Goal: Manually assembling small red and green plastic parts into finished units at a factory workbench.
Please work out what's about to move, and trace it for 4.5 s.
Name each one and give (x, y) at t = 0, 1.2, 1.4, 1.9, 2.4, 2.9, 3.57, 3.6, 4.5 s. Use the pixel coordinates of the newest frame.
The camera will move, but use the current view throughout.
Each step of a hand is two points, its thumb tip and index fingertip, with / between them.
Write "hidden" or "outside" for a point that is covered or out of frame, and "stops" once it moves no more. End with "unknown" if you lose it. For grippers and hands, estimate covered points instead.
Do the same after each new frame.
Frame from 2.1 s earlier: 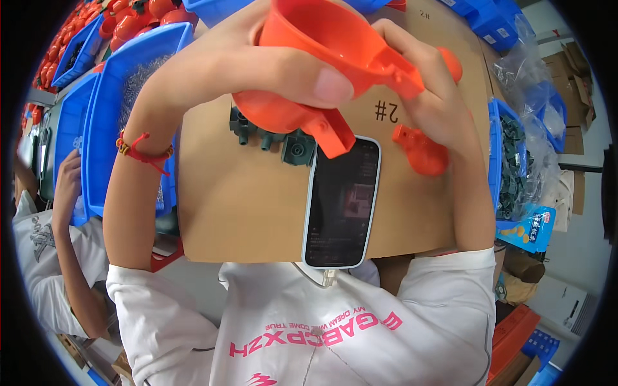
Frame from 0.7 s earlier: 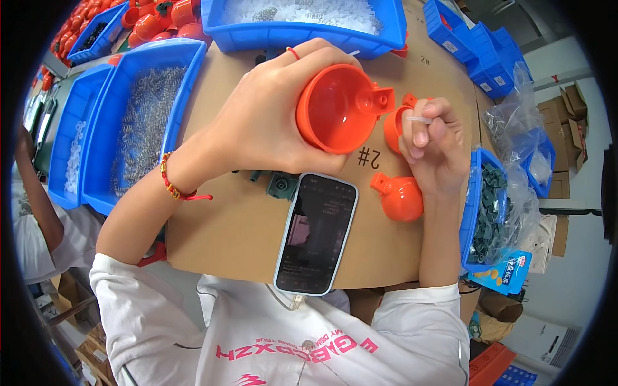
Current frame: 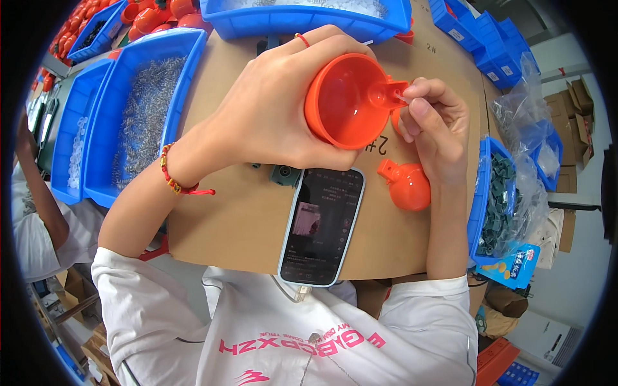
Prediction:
red plastic cup: (351, 100) (368, 135) (368, 140) (338, 68) (341, 83) (347, 109) outside outside hidden
red plastic cup: hidden (326, 199) (335, 207) (361, 130) (365, 147) (315, 94) (253, 39) (232, 21) outside
small white plastic pin: (403, 97) (430, 159) (425, 163) (402, 65) (408, 81) (426, 97) hidden hidden hidden
small white plastic pin: (367, 42) hidden hidden (396, 135) hidden hidden hidden hidden hidden
left hand: (338, 136)/(365, 64) (359, 199)/(391, 113) (356, 203)/(396, 111) (345, 130)/(364, 45) (347, 149)/(370, 58) (346, 168)/(384, 65) outside outside unknown
right hand: (411, 102)/(404, 93) (388, 120)/(389, 95) (390, 113)/(389, 98) (409, 138)/(400, 128) (385, 149)/(376, 133) (380, 159)/(358, 90) (367, 105)/(355, 86) (369, 98)/(357, 85) outside

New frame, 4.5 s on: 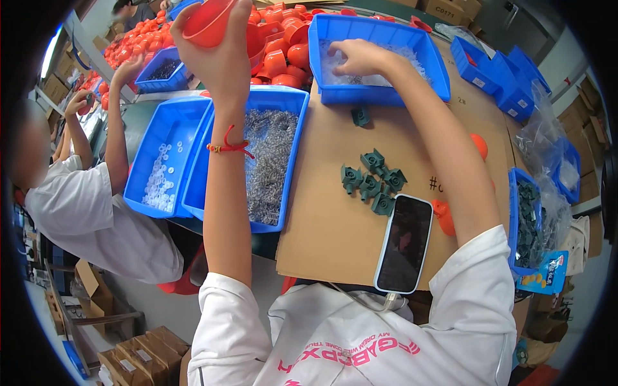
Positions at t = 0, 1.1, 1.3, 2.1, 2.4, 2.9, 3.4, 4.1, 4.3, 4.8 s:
red plastic cup: (210, 23) (304, 40) (348, 63) (392, 109) (397, 112) (395, 110) (310, 41) (368, 76) (389, 99) (397, 113)
red plastic cup: (253, 43) (325, 80) (354, 109) (392, 156) (407, 157) (404, 156) (322, 80) (373, 126) (391, 149) (399, 164)
small metal spring: hidden hidden hidden hidden (428, 93) (429, 101) (344, 23) (411, 72) (429, 89) (434, 106)
left hand: (242, 5)/(201, 6) (339, 42)/(313, 11) (370, 78)/(356, 49) (408, 141)/(398, 84) (413, 147)/(409, 93) (413, 143)/(405, 87) (337, 52)/(318, 25) (388, 89)/(375, 65) (407, 117)/(392, 82) (412, 142)/(404, 94)
right hand: (337, 65)/(331, 53) (418, 59)/(408, 52) (430, 61)/(426, 58) (446, 80)/(444, 75) (442, 90)/(435, 80) (435, 93)/(429, 87) (392, 73)/(393, 67) (426, 101)/(424, 99) (432, 155)/(427, 148) (428, 169)/(419, 153)

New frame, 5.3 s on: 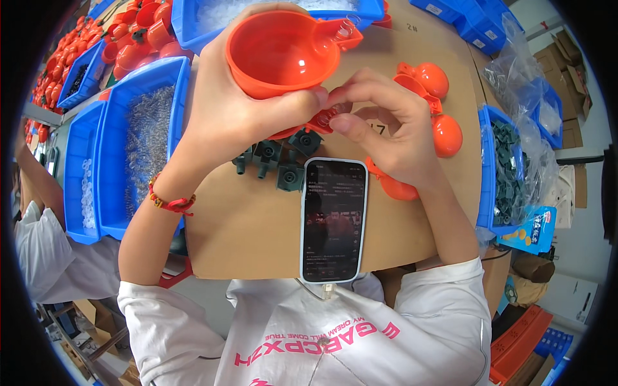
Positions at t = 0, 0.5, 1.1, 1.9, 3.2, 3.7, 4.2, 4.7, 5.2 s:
red plastic cup: (284, 53) (283, 50) (278, 46) (272, 42) (264, 32) (275, 32) (305, 60) (348, 96) (355, 76)
red plastic cup: (297, 127) (295, 125) (290, 123) (285, 116) (275, 109) (276, 115) (306, 151) hidden hidden
dark green plastic connector: (305, 142) (305, 142) (305, 142) (305, 142) (347, 115) (366, 226) (413, 177) (382, 194) (374, 183)
small metal spring: (347, 30) (345, 28) (342, 22) (340, 16) (332, 6) (340, 15) (370, 49) (390, 81) hidden
small metal spring: (330, 115) (329, 116) (326, 117) (329, 114) (315, 106) (317, 114) (333, 146) hidden hidden
left hand: (308, 91)/(298, 19) (309, 89)/(298, 21) (304, 83)/(292, 17) (299, 62)/(282, 16) (310, 65)/(290, 7) (309, 73)/(295, 9) (343, 120)/(332, 32) (368, 155)/(355, 62) (368, 120)/(343, 62)
right hand: (333, 120)/(327, 105) (334, 120)/(321, 104) (329, 125)/(317, 104) (328, 130)/(314, 87) (341, 111)/(349, 102) (360, 243)/(376, 208) (385, 198)/(409, 161) (362, 211)/(378, 159) (351, 184)/(369, 156)

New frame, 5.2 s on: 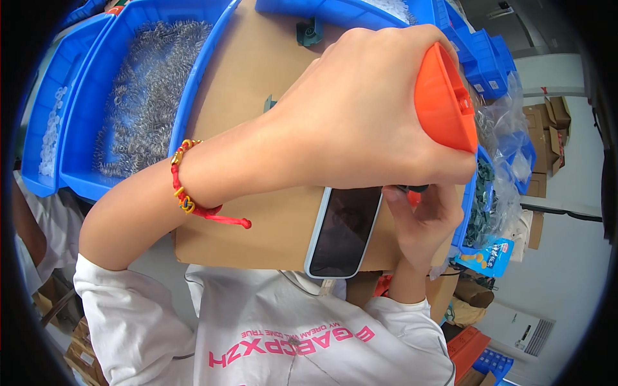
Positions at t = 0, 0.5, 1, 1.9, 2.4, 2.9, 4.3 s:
red plastic cup: (445, 98) (453, 94) (441, 66) outside outside outside (407, 71)
red plastic cup: hidden hidden (388, 150) (370, 69) (325, 19) (356, 67) hidden
dark green plastic connector: (413, 188) (413, 179) (413, 167) (421, 94) (376, 47) (410, 80) (392, 154)
dark green plastic connector: (330, 108) (330, 108) (330, 108) (330, 108) (310, 95) (370, 127) (474, 77)
left hand: (447, 137)/(433, 80) (451, 144)/(439, 103) (458, 123)/(438, 99) (455, 30)/outside outside (439, 43)/outside (416, 126)/(423, 54)
right hand: (381, 184)/(408, 163) (385, 172)/(406, 154) (381, 154)/(409, 126) (398, 98)/(425, 71) (306, 105)/(327, 90) (396, 122)/(393, 98) (471, 97)/(476, 49)

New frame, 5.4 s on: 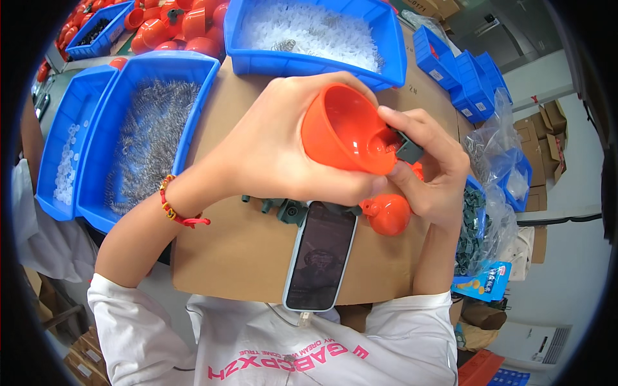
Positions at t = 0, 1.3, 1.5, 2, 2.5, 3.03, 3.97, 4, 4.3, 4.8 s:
red plastic cup: (388, 214) (388, 214) (388, 214) (408, 199) (344, 175) (273, 110) (227, 290) (228, 285) (228, 259) (258, 177)
red plastic cup: (414, 172) (414, 172) (414, 172) (435, 133) (373, 117) (295, 54) (276, 290) (276, 284) (265, 246) (280, 121)
left hand: (359, 188)/(368, 117) outside (289, 49)/(303, 3) (399, 213)/(413, 184) (388, 147)/(383, 108) (282, 23)/(298, 16) (262, 317)/(320, 263) (262, 313)/(322, 253) (236, 278)/(327, 195) (271, 167)/(292, 91)
right hand: (378, 164)/(380, 115) (428, 214)/(435, 190) (414, 206)/(423, 175) (425, 159)/(427, 144) (369, 172)/(371, 132) (381, 126)/(378, 104) (332, 32)/(325, 30) (333, 32)/(327, 30) (339, 22)/(332, 22) (354, 14)/(349, 13)

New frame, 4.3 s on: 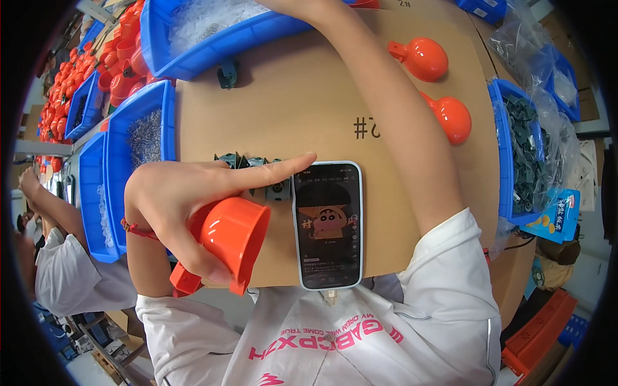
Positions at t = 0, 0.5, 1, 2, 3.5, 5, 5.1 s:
red plastic cup: (193, 261) (191, 180) (206, 143) (182, 110) (219, 127) (277, 162) (279, 163)
red plastic cup: (235, 238) (194, 117) (189, 88) (160, 69) (203, 78) (254, 111) (257, 110)
left hand: (217, 274)/(303, 160) (186, 170)/(201, 80) (206, 128)/(204, 46) (183, 89)/(181, 27) (220, 115)/(226, 45) (278, 154)/(278, 70) (278, 155)/(279, 71)
right hand: outside outside (308, 17)/(307, 18) (264, 1)/(261, 0) outside (332, 79)/(320, 81) (331, 78)/(320, 80)

